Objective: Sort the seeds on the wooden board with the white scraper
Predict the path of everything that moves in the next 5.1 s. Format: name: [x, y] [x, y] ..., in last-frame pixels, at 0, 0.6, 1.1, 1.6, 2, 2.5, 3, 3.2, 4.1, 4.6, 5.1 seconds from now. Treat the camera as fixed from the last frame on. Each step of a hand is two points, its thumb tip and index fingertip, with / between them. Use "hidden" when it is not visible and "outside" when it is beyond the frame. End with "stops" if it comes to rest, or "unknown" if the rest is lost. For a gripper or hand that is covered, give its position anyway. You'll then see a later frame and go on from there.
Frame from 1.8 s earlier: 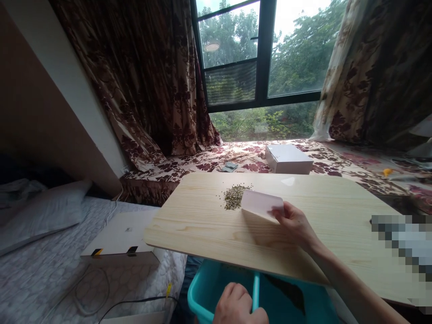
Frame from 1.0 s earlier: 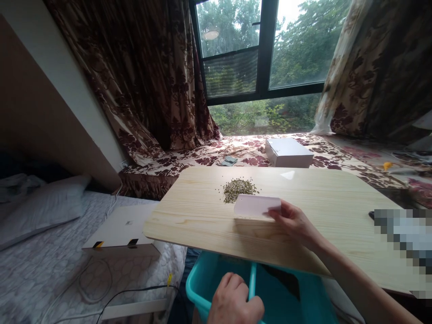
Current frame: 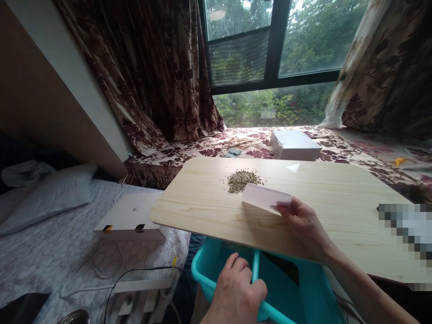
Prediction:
white plastic scraper: [267, 200] [260, 230] [276, 184] [266, 184] [275, 188] [268, 193] [269, 189] [269, 188] [270, 194] [272, 193] [265, 189]
teal two-compartment plastic bin: [257, 277] [260, 281] [232, 275] [225, 268] stops
left hand: [278, 323]/[257, 295] outside/[259, 298] [236, 291]/[228, 294] [220, 277]/[220, 284] [241, 297]/[224, 285] [239, 300]/[225, 285] [235, 297]/[223, 285] [236, 299]/[223, 285] [228, 289]/[222, 285] stops
right hand: [278, 205]/[277, 205] [274, 233]/[272, 237] [284, 190]/[284, 190] [275, 188]/[274, 188] [284, 191]/[284, 193] [279, 196]/[280, 198] [278, 192]/[279, 193] [277, 191]/[277, 192] [279, 196]/[279, 198] [284, 199]/[282, 199] [276, 193]/[274, 192]

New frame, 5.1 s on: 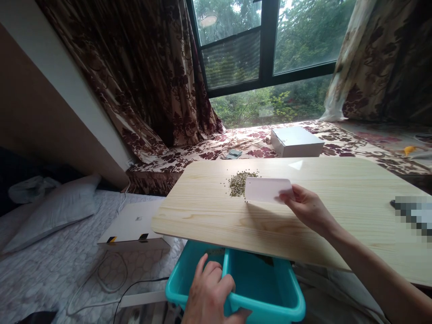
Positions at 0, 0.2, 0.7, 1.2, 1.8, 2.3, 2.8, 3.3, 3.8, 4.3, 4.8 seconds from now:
white plastic scraper: [268, 191] [265, 189] [267, 195] [279, 190] [268, 189] [265, 189] [270, 196] [261, 191] [262, 206] [255, 191] [271, 191]
teal two-compartment plastic bin: [232, 281] [231, 281] [231, 281] [232, 282] [232, 281] [232, 282] [228, 278] [226, 274] stops
left hand: [237, 303]/[229, 296] [238, 302]/[229, 296] [237, 302]/[229, 296] [240, 302]/[230, 296] [246, 306]/[231, 295] [242, 303]/[230, 296] [240, 299]/[224, 290] [240, 298]/[223, 289] [239, 297]/[222, 288] [238, 297]/[222, 289] [230, 285]/[224, 288]
right hand: [279, 194]/[277, 194] [276, 194]/[275, 194] [276, 198]/[277, 199] [287, 196]/[287, 195] [279, 193]/[278, 192] [276, 191]/[275, 192] [278, 198]/[279, 199] [271, 194]/[271, 195] [273, 204]/[272, 206] [263, 193]/[264, 194] [281, 195]/[279, 194]

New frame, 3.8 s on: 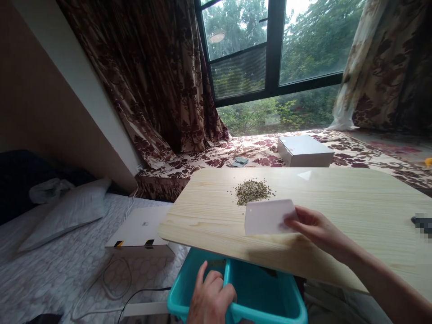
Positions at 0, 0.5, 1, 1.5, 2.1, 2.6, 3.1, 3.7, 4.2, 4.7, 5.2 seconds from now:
white plastic scraper: [270, 217] [263, 202] [279, 202] [274, 201] [269, 198] [286, 208] [274, 196] [273, 196] [272, 197] [270, 199] [266, 202]
teal two-compartment plastic bin: [233, 288] [232, 289] [234, 288] [234, 285] [234, 286] [241, 287] [242, 288] [241, 290] [240, 288] [240, 291] [237, 291]
left hand: [247, 315]/[229, 303] [246, 315]/[229, 304] [237, 300]/[231, 303] [227, 292]/[231, 303] [235, 294]/[231, 304] [232, 290]/[237, 303] [233, 293]/[237, 305] [239, 301]/[237, 306] [235, 295]/[237, 305] [245, 302]/[236, 308] [252, 321]/[232, 308]
right hand: [283, 216]/[281, 218] [271, 204]/[272, 205] [290, 207]/[288, 205] [285, 203]/[283, 205] [279, 201]/[278, 202] [297, 215]/[295, 216] [283, 201]/[283, 204] [284, 200]/[284, 202] [284, 202]/[283, 203] [281, 203]/[280, 204] [277, 205]/[275, 205]

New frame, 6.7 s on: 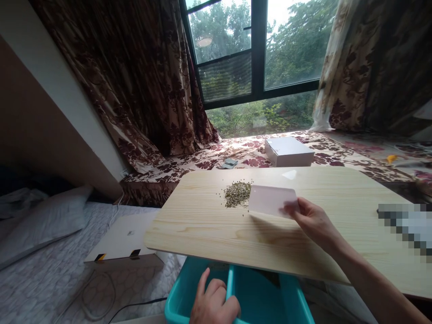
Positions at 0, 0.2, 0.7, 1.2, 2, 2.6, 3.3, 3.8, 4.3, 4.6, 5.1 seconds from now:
white plastic scraper: [273, 202] [272, 200] [264, 204] [241, 206] [267, 237] [267, 198] [266, 200] [266, 198] [266, 197] [267, 201] [263, 204]
teal two-compartment plastic bin: [235, 293] [243, 294] [224, 293] [211, 295] [222, 297] [225, 294] stops
left hand: [225, 299]/[231, 311] [232, 300]/[237, 313] [215, 302]/[219, 315] [224, 322]/[208, 315] outside/[219, 314] [229, 309]/[224, 314] [239, 315]/[224, 314] [240, 318]/[225, 314] outside/[223, 315] stops
right hand: [283, 204]/[282, 205] [282, 205]/[281, 206] [274, 207]/[274, 210] [251, 207]/[250, 208] [282, 234]/[275, 230] [279, 200]/[278, 202] [276, 201]/[275, 202] [275, 199]/[274, 202] [276, 201]/[274, 202] [277, 202]/[276, 204] [275, 206]/[274, 208]

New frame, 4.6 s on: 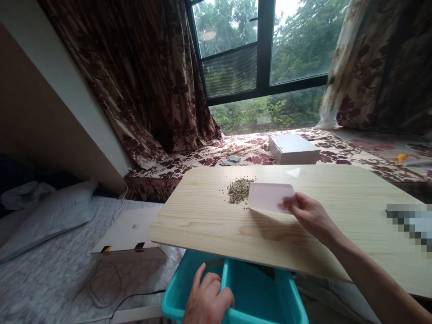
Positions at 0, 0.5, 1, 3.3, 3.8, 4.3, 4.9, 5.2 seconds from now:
white plastic scraper: [272, 198] [268, 201] [261, 196] [270, 198] [265, 200] [266, 199] [268, 203] [266, 203]
left hand: [247, 321]/[226, 307] [245, 320]/[226, 306] [241, 315]/[225, 305] [228, 296]/[226, 305] [220, 291]/[220, 303] [232, 301]/[221, 304] [237, 312]/[221, 305] [236, 312]/[221, 304]
right hand: [282, 199]/[280, 201] [279, 203]/[279, 205] [273, 199]/[271, 200] [280, 200]/[278, 202] [278, 203]/[277, 205] [277, 201]/[276, 202] [280, 205]/[279, 207] [278, 205]/[276, 207]

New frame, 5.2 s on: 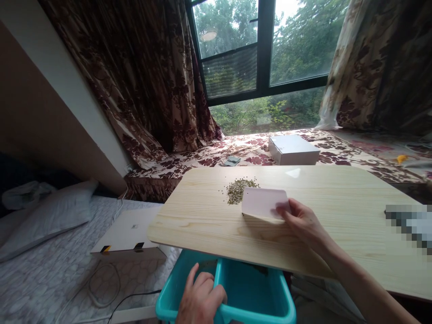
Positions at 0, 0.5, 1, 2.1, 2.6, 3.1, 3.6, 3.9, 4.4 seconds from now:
white plastic scraper: [265, 203] [263, 221] [275, 198] [270, 201] [267, 214] [279, 201] [263, 205] [255, 217] [270, 217]
teal two-compartment plastic bin: [222, 289] [221, 287] [238, 288] [237, 289] [234, 287] [255, 287] [256, 286] [256, 287] [254, 293]
left hand: [235, 312]/[219, 305] [235, 311]/[219, 302] [229, 295]/[235, 306] [226, 295]/[232, 307] [224, 293]/[230, 305] [241, 296]/[248, 307] [249, 297]/[252, 307] [250, 300]/[253, 311] [252, 307]/[248, 313]
right hand: [277, 206]/[275, 207] [276, 221]/[272, 222] [287, 202]/[286, 203] [281, 204]/[280, 205] [282, 216]/[279, 219] [289, 205]/[288, 205] [275, 208]/[273, 209] [268, 221]/[266, 222] [285, 225]/[283, 221]

